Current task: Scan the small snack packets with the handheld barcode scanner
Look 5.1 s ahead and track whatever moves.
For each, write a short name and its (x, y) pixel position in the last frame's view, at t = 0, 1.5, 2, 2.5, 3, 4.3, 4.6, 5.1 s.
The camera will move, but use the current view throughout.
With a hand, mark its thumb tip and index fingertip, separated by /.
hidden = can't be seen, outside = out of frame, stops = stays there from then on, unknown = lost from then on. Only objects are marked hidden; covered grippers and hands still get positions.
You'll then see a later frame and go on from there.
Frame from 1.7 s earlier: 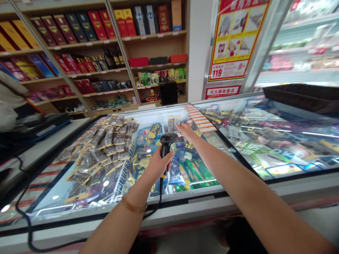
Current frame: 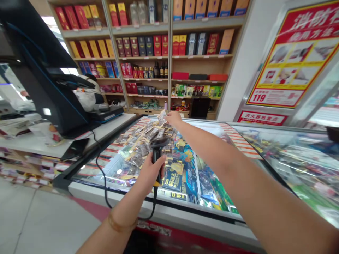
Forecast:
black handheld barcode scanner: (158, 149) (208, 152) (211, 154) (213, 155) (214, 155) (153, 146) (178, 146) (216, 154)
small clear and tan snack packet: hidden hidden (217, 138) (217, 139) (217, 138) (166, 123) hidden hidden
left hand: (169, 155)/(161, 158) (221, 158)/(210, 158) (221, 163)/(211, 162) (222, 168)/(213, 162) (222, 168)/(213, 163) (165, 152)/(158, 154) (190, 152)/(182, 154) (227, 163)/(216, 161)

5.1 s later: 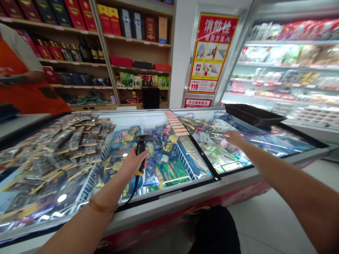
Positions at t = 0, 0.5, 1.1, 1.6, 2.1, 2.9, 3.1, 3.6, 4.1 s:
black handheld barcode scanner: (142, 144) (139, 145) (131, 145) (134, 145) (141, 146) (114, 144) (35, 163) outside outside
small clear and tan snack packet: hidden (240, 142) (151, 122) (150, 129) (149, 130) (151, 129) (126, 131) (89, 141) hidden
left hand: (151, 149)/(145, 151) (149, 150)/(142, 153) (142, 148)/(136, 151) (145, 149)/(138, 151) (147, 155)/(143, 155) (127, 148)/(123, 151) (59, 167)/(56, 171) outside (32, 180)/(30, 187)
right hand: (226, 138)/(222, 137) (239, 142)/(240, 141) (153, 122)/(155, 117) (148, 127)/(149, 128) (148, 125)/(149, 129) (150, 126)/(154, 128) (127, 130)/(132, 130) (86, 141)/(96, 139) (105, 137)/(104, 135)

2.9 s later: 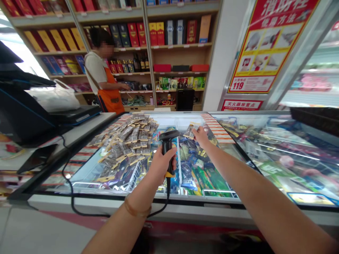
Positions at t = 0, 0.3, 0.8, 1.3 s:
black handheld barcode scanner: (167, 142) (123, 149) (85, 161) (107, 158)
small clear and tan snack packet: (191, 131) (170, 130) (143, 136) hidden
left hand: (179, 148)/(173, 149) (136, 154)/(131, 156) (101, 164)/(97, 169) (122, 160)/(118, 164)
right hand: (191, 128)/(194, 130) (171, 130)/(175, 130) (142, 136)/(148, 135) (154, 134)/(154, 132)

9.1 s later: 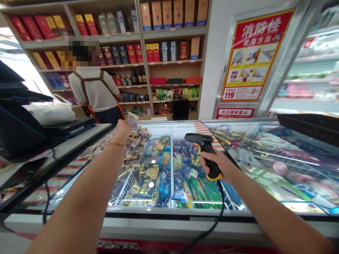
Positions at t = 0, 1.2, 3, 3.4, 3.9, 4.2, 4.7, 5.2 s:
black handheld barcode scanner: (205, 146) (207, 160) (291, 161) (234, 151) (208, 155) (208, 155) (208, 156) (206, 157)
small clear and tan snack packet: (132, 121) (173, 139) (244, 148) hidden hidden hidden hidden hidden
small clear and tan snack packet: hidden hidden hidden hidden (133, 131) (132, 129) (141, 118) (176, 141)
left hand: (134, 121)/(130, 122) (171, 143)/(170, 141) (242, 145)/(239, 144) (181, 132)/(180, 128) unknown
right hand: (200, 153)/(204, 159) (201, 172)/(203, 170) (277, 164)/(284, 166) (226, 154)/(231, 157) (200, 160)/(206, 161) (201, 160)/(207, 162) (201, 162)/(206, 163) (201, 165)/(205, 165)

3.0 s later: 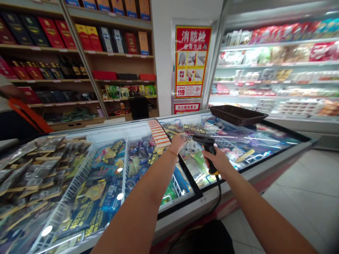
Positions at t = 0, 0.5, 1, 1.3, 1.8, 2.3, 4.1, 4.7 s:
black handheld barcode scanner: (208, 146) (169, 148) (148, 157) (149, 157) (148, 158) (147, 160) (210, 147) (146, 153)
small clear and tan snack packet: hidden hidden (28, 152) (31, 149) (28, 132) (112, 151) (185, 141) hidden
left hand: (185, 138)/(183, 137) (125, 138)/(124, 133) unknown
right hand: (200, 151)/(206, 151) (161, 154)/(168, 154) (138, 165)/(148, 163) (141, 165)/(150, 164) (140, 167)/(149, 166) (140, 170)/(148, 169) (202, 153)/(207, 154) (137, 160)/(145, 159)

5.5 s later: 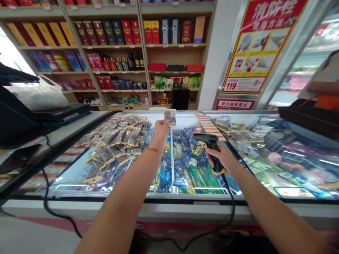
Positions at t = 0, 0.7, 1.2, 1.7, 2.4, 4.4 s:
black handheld barcode scanner: (210, 144) (210, 145) (211, 144) (265, 143) (266, 141) (212, 141)
small clear and tan snack packet: hidden (182, 129) (182, 129) (223, 136) hidden hidden
right hand: (204, 149)/(205, 149) (203, 152)/(207, 151) (204, 150)/(208, 150) (253, 147)/(256, 148) (255, 144)/(258, 147) (204, 146)/(210, 149)

